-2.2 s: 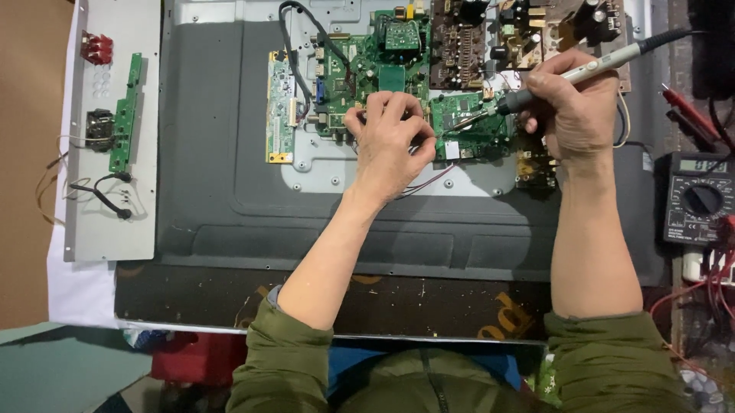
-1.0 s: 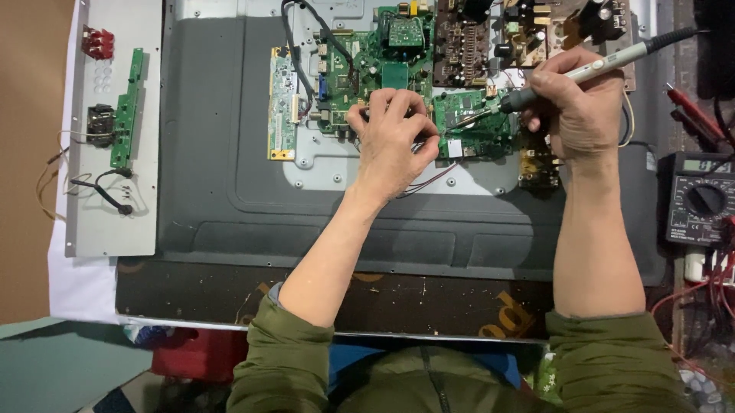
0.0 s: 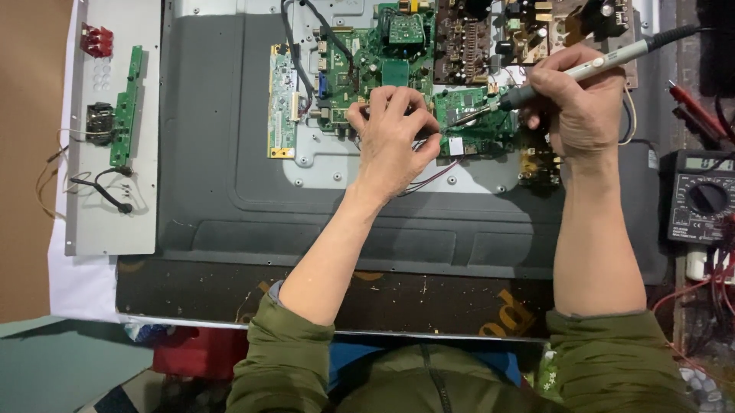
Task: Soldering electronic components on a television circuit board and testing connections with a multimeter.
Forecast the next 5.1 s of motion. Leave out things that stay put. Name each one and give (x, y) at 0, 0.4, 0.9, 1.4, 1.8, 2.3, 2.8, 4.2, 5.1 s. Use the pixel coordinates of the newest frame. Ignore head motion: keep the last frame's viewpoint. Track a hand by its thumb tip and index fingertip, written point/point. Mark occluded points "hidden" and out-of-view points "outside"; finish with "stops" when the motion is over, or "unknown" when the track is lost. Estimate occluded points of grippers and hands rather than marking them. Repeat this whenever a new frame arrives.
thin red and black wires: (416, 184) (416, 184) (416, 185) (415, 185) (416, 184) (417, 185) (418, 184) (398, 180) (398, 180)
left hand: (431, 128)/(429, 133) (434, 128)/(440, 131) (436, 130)/(440, 129) (438, 129)/(438, 132) (434, 130)/(435, 134) (431, 128)/(428, 136) (431, 129)/(426, 136) (351, 78)/(352, 78) (354, 78)/(354, 76)
right hand: (530, 72)/(541, 81) (539, 69)/(548, 78) (538, 69)/(547, 78) (538, 67)/(549, 77) (535, 70)/(547, 79) (539, 68)/(547, 79) (538, 73)/(545, 79) (549, 62)/(557, 71) (552, 60)/(559, 68)

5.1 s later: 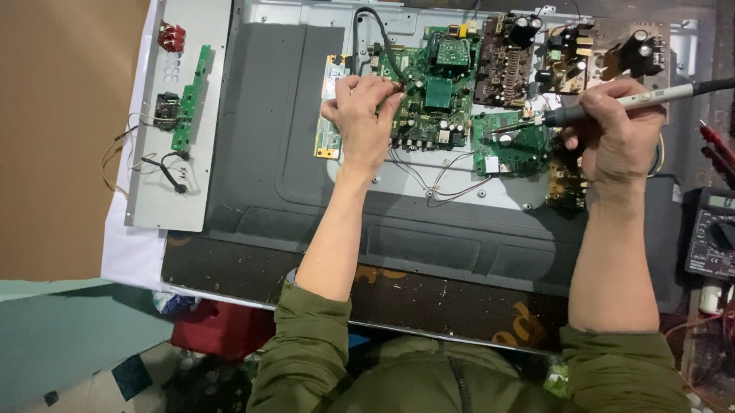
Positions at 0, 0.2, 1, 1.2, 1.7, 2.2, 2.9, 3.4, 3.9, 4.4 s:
soldering iron: (621, 104) (622, 104) (627, 104) (627, 102) (603, 111) (579, 120) (578, 122) (592, 119) stops
left hand: (402, 92)/(401, 90) (399, 93)/(401, 94) (392, 111)/(383, 84) (391, 109)/(382, 84) (393, 112)/(382, 90) (448, 139)/(433, 123) (447, 149)/(434, 139) stops
right hand: (588, 93)/(594, 101) (588, 93)/(593, 103) (593, 92)/(595, 102) (593, 90)/(597, 100) (567, 99)/(557, 92) (536, 118)/(537, 107) (537, 115)/(536, 112) (552, 110)/(549, 110) stops

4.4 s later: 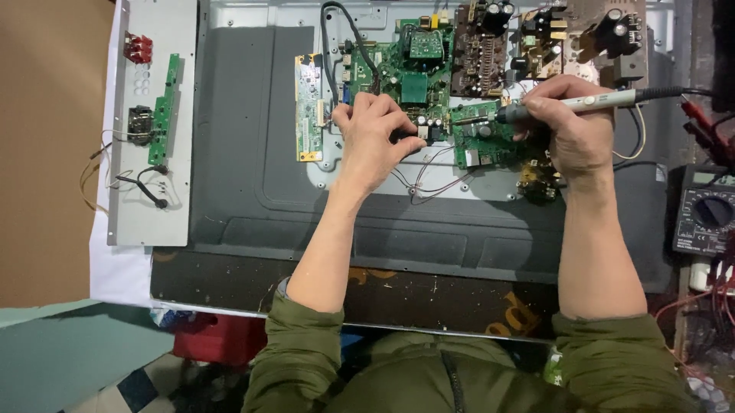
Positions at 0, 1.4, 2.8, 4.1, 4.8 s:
soldering iron: (571, 104) (595, 101) (590, 101) stops
thin red and black wires: (415, 187) (415, 187) (430, 193) (446, 185) (415, 185)
left hand: (428, 144)/(413, 136) (427, 143)/(412, 136) (452, 146)/(442, 149) (456, 138)/(451, 143) (367, 102)/(373, 87)
right hand: (530, 99)/(528, 103) (551, 94)/(548, 103) (548, 98)/(545, 106) (540, 98)/(538, 108) (546, 96)/(545, 104)

